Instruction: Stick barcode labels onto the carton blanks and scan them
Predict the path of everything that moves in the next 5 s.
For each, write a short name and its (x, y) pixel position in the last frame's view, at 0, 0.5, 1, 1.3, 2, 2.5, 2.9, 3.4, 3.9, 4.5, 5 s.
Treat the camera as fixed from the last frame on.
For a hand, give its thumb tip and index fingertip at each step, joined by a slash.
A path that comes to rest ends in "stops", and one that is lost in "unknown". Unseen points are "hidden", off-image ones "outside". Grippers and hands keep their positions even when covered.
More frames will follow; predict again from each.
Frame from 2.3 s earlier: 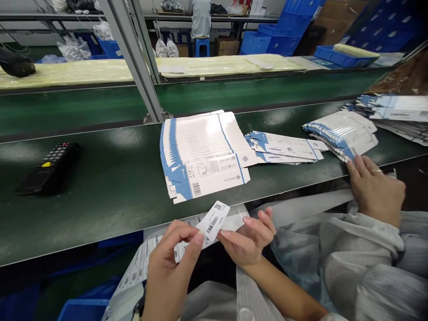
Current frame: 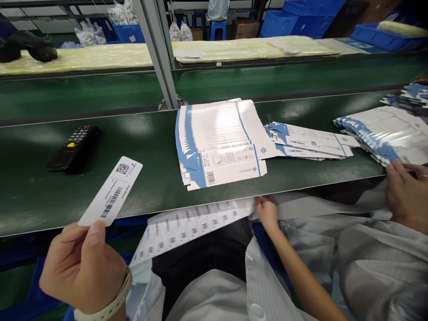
barcode label backing strip: (194, 225) (195, 232) (197, 231) (204, 228) stops
white barcode label: (112, 192) (147, 196) (183, 200) (224, 198) (224, 179) (219, 176) (218, 176) (218, 175) (218, 176) (219, 175) (225, 173)
right hand: (260, 197)/(257, 198) (263, 191)/(271, 184) (247, 209)/(243, 212) (254, 200)/(247, 193) (243, 177)/(242, 181) (236, 173)/(236, 177) (234, 173)/(234, 178) (235, 173)/(234, 177) (234, 173)/(233, 177) (233, 171)/(232, 177) (238, 170)/(233, 172)

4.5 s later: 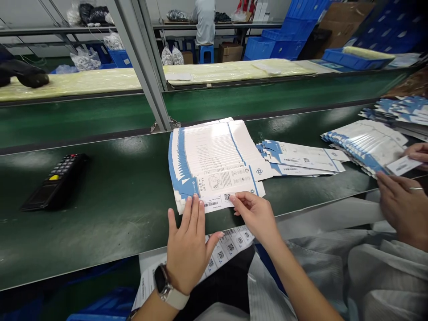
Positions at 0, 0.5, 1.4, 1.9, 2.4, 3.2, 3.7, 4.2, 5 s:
barcode label backing strip: (217, 252) (217, 252) (217, 252) (217, 252) (217, 252) (149, 285) (136, 310) (217, 262) (225, 274)
white barcode label: (216, 202) (222, 200) (217, 202) (275, 182) hidden hidden hidden hidden hidden
white and blue carton blank: (221, 185) (221, 185) (217, 186) (270, 167) (294, 156) hidden hidden (301, 155) (301, 155)
left hand: (221, 235)/(206, 202) (231, 224)/(219, 195) (265, 242)/(270, 216) (199, 244)/(205, 237) (195, 246)/(201, 241) (211, 241)/(207, 229) (196, 243)/(190, 230) (206, 236)/(204, 225) (233, 248)/(231, 223)
right hand: (230, 197)/(229, 201) (235, 196)/(231, 197) (262, 189)/(262, 181) (328, 175)/(327, 169) (338, 161)/(347, 155) (181, 240)/(183, 246) unknown

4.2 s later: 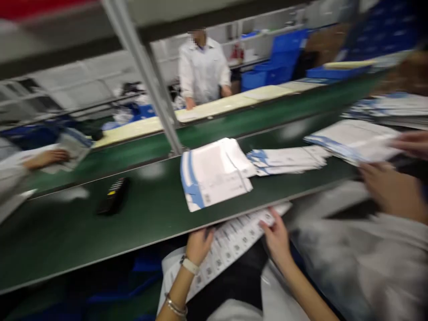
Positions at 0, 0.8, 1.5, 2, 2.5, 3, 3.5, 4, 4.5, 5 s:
barcode label backing strip: (224, 248) (231, 255) (230, 250) (211, 262) (215, 248) stops
white barcode label: hidden hidden (242, 237) (208, 246) (181, 209) (212, 199) (223, 195) (217, 196) stops
left hand: (216, 231)/(215, 225) (238, 239)/(235, 219) (234, 231)/(236, 230) (199, 259)/(203, 256) (167, 216)/(148, 206) (196, 200)/(182, 190) (189, 198)/(171, 187) (202, 206)/(197, 189) (201, 205)/(198, 190) unknown
right hand: (260, 221)/(265, 209) (252, 242)/(253, 228) (253, 237)/(249, 228) (260, 230)/(255, 227) unknown

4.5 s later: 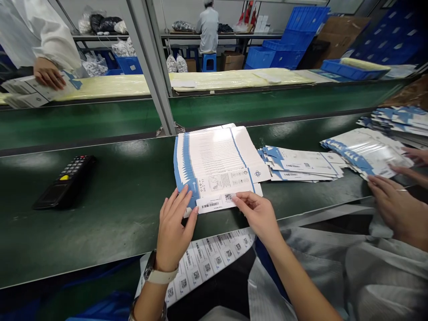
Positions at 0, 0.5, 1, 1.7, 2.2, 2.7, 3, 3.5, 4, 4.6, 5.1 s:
right hand: (234, 198)/(233, 199) (233, 198)/(233, 199) (234, 198)/(232, 200) (234, 198)/(232, 199) (234, 198)/(232, 200) (234, 198)/(232, 199) (233, 198)/(231, 199) (232, 197)/(230, 198) (233, 197)/(231, 197) (261, 190)/(257, 182) (263, 190)/(259, 184)

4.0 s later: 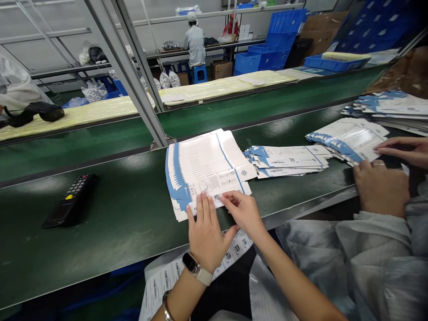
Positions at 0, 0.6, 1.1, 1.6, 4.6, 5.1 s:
left hand: (236, 226)/(211, 197) (238, 222)/(218, 195) (240, 217)/(237, 192) (203, 197)/(200, 178) (194, 138)/(197, 134) (274, 149)/(270, 147)
right hand: (222, 198)/(220, 199) (248, 189)/(244, 181) (250, 188)/(246, 183) (253, 191)/(253, 190) (224, 201)/(231, 201) unknown

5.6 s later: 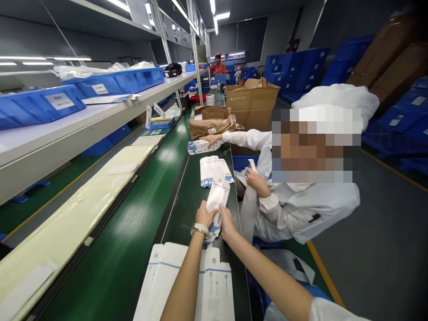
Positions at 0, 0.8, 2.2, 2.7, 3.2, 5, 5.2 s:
right hand: (219, 203)/(219, 202) outside/(245, 315) unknown

